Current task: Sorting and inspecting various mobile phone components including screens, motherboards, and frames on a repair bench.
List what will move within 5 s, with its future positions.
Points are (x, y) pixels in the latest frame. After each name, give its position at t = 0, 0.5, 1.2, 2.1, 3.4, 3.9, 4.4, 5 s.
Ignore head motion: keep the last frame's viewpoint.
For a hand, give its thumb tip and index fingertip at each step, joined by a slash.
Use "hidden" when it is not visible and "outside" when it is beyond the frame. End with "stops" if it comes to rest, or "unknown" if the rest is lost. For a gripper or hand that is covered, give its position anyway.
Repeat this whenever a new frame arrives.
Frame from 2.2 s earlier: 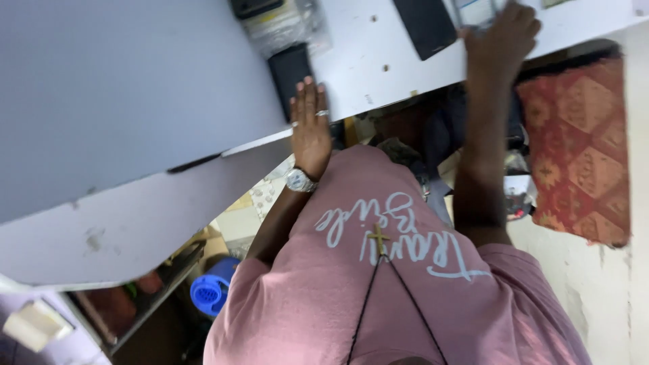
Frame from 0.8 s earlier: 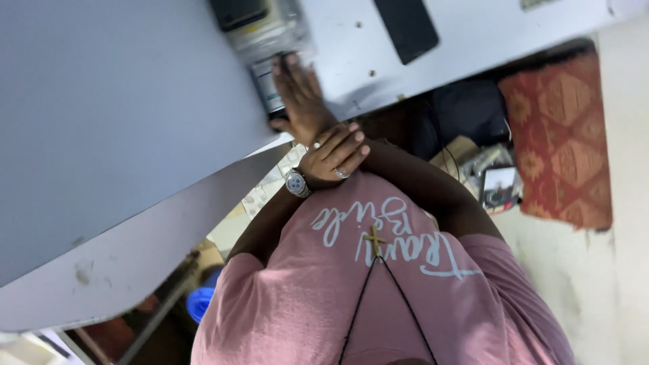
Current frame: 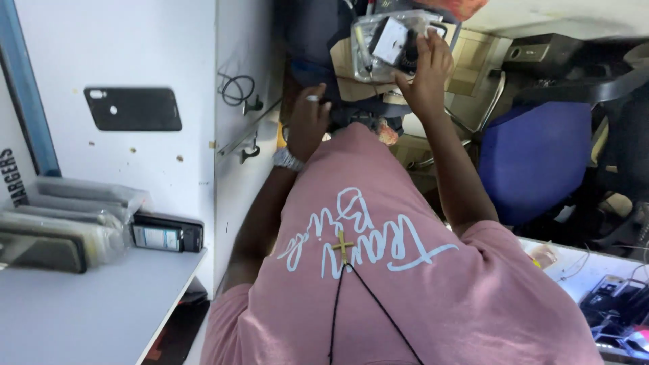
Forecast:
clear plastic tub of tools and parts: (390, 46) (392, 33) (396, 41) (375, 38) (165, 26) (137, 25) (158, 44) (158, 44)
black analog multimeter: (398, 45) (398, 42) (440, 45) (424, 44) outside outside outside outside
brown paper envelope: (355, 76) (355, 76) (355, 76) (355, 76) (355, 76) (355, 76) (387, 56) (394, 86)
left hand: (327, 100)/(326, 83) (371, 46)/(364, 50) (371, 51)/(361, 52) (360, 41)/(337, 22) (90, 27)/(78, 14) (70, 26)/(61, 15) (344, 80)/(337, 69) (373, 93)/(352, 46)
right hand: (393, 68)/(417, 33) (385, 70)/(417, 33) (420, 50)/(452, 41) (405, 67)/(433, 44) (215, 16)/outside unknown

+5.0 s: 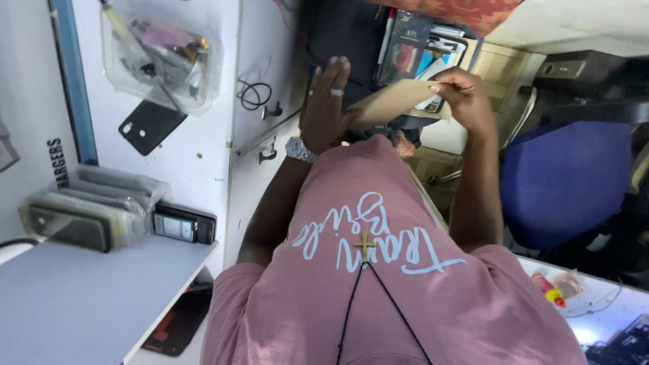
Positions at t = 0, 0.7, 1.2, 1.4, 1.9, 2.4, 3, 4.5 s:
brown paper envelope: (390, 103) (580, 91) (609, 169) (618, 196) stops
flat black X11 box: (406, 48) (406, 48) (406, 48) (413, 41) (418, 41) (423, 28) (313, 81) (199, 193)
left hand: (368, 109)/(347, 65) (373, 103)/(372, 80) (366, 111)/(363, 97) (364, 111)/(362, 96) (350, 108)/(346, 94) (351, 97)/(351, 84) (319, 75)/(309, 61) (171, 186)/(162, 190)
right hand: (432, 85)/(435, 85) (517, 118)/(518, 118) (432, 91)/(451, 73) (391, 79)/(404, 45) (407, 72)/(398, 48) (413, 66)/(400, 39) (333, 126)/(339, 94) (223, 189)/(212, 165)

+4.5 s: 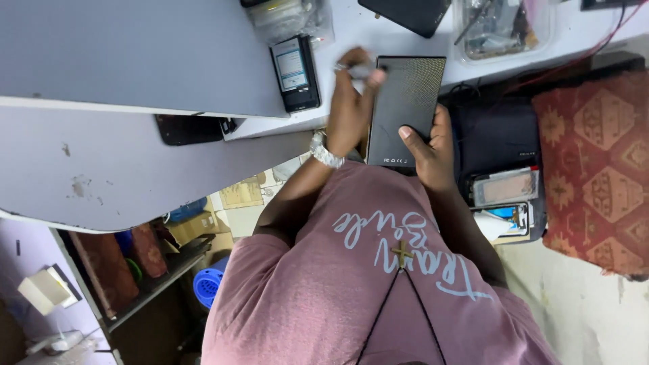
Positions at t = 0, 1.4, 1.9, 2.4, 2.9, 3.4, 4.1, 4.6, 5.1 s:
flat black X11 box: (406, 112) (370, 102) hidden hidden hidden outside stops
clear pink and grey accessory packet: (504, 189) (504, 189) (504, 189) (504, 189) (504, 189) (516, 185) (470, 161) (457, 158) (470, 161)
blue and white accessory packet: hidden hidden hidden hidden hidden hidden (527, 200) (511, 188) (518, 172)
left hand: (383, 71)/(359, 57) (266, 4)/(265, 1) (255, 24)/(229, 16) (271, 4)/(274, 4) outside (505, 195)/(516, 183) (479, 162)/(474, 156) (459, 158)/(456, 145) (470, 152)/(471, 147)
right hand: (402, 126)/(417, 103) (372, 110)/(379, 85) unknown

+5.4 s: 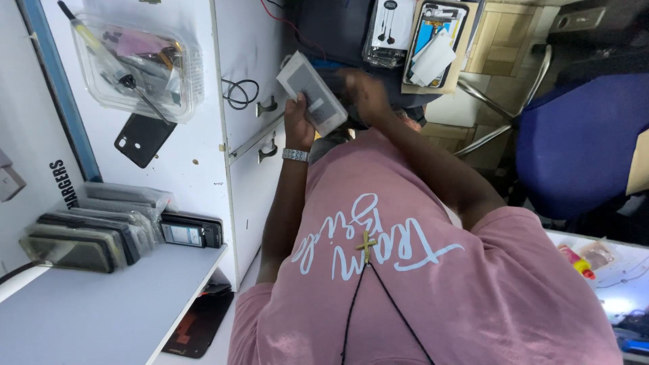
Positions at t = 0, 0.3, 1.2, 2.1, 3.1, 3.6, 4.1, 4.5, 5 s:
clear pink and grey accessory packet: (312, 94) (315, 107) (311, 123) (326, 263) (307, 240) (332, 181) (327, 144) (325, 142) (318, 139)
earphones packet: (388, 28) (390, 23) (340, 116) (300, 275) hidden hidden hidden hidden hidden
grey phone screen in plastic sleeve: hidden hidden (382, 27) (382, 27) (382, 27) (382, 27) (384, 8) (388, 10) (384, 6)
left hand: (298, 91)/(300, 94) (302, 107)/(303, 96) (307, 121)/(300, 108) (319, 276)/(315, 274) (307, 243)/(304, 242) (331, 184)/(319, 177) (327, 146)/(318, 143) (322, 140)/(315, 139) (316, 138)/(310, 136)
right hand: (348, 78)/(340, 79) (377, 45)/(395, 25) (324, 99)/(341, 96) (300, 262)/(300, 259) (300, 240)/(307, 235) (379, 120)/(377, 118) (359, 38)/(403, 15) (366, 36)/(410, 15) (373, 31)/(400, 13)

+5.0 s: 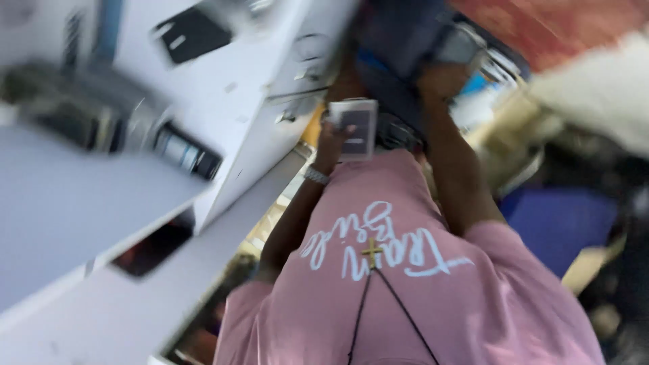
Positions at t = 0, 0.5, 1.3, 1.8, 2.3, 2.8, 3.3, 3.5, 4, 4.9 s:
clear pink and grey accessory packet: (353, 129) (326, 130) (310, 134) (297, 140) (302, 136) (347, 108) (391, 105) (385, 109) (386, 108) (436, 87)
grey phone screen in plastic sleeve: (456, 49) (458, 49) (188, 64) (143, 76) (101, 87) (61, 98) stops
stack of phone frames and wrapped screens: hidden hidden (451, 56) (451, 56) (451, 56) (451, 56) (465, 46) (466, 47) (458, 43) (509, 112)
left hand: (354, 127)/(347, 123) (330, 119)/(317, 132) (312, 126)/(302, 133) (296, 125)/(288, 134) (295, 115)/(295, 114) (356, 103)/(335, 108) (390, 103)/(381, 95) (384, 106)/(373, 102) (382, 106)/(372, 102) (425, 90)/(414, 81)
right hand: (435, 64)/(465, 62) (435, 63)/(476, 63) (202, 102)/(178, 57) unknown

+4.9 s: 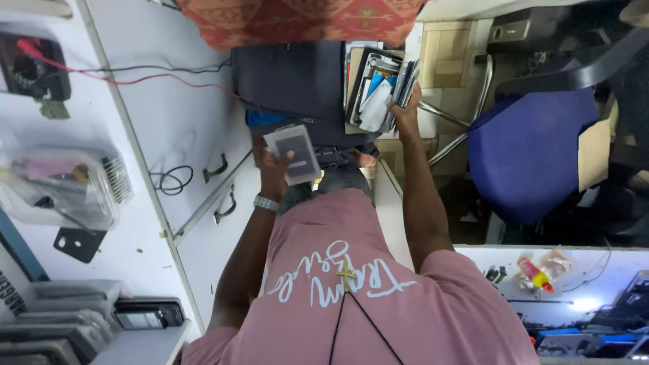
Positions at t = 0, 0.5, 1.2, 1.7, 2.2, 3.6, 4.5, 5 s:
clear pink and grey accessory packet: (293, 154) (287, 162) (288, 127) (304, 116) hidden (276, 212) stops
stack of phone frames and wrapped screens: (403, 89) (365, 72) (380, 91) (309, 126) (215, 192) (235, 322) (209, 301) (155, 294)
left hand: (297, 148)/(285, 146) (287, 157)/(275, 154) (283, 122)/(271, 130) (294, 122)/(281, 128) (222, 195)/(232, 186) (222, 341)/(218, 322) (214, 307)/(205, 297) (220, 301)/(217, 298)
right hand: (384, 99)/(413, 75) (347, 95)/(377, 67) (366, 109)/(393, 80) (325, 130)/(295, 122) (250, 197)/(228, 193) (240, 333)/(226, 305) (204, 331)/(190, 316) (150, 353)/(118, 346)

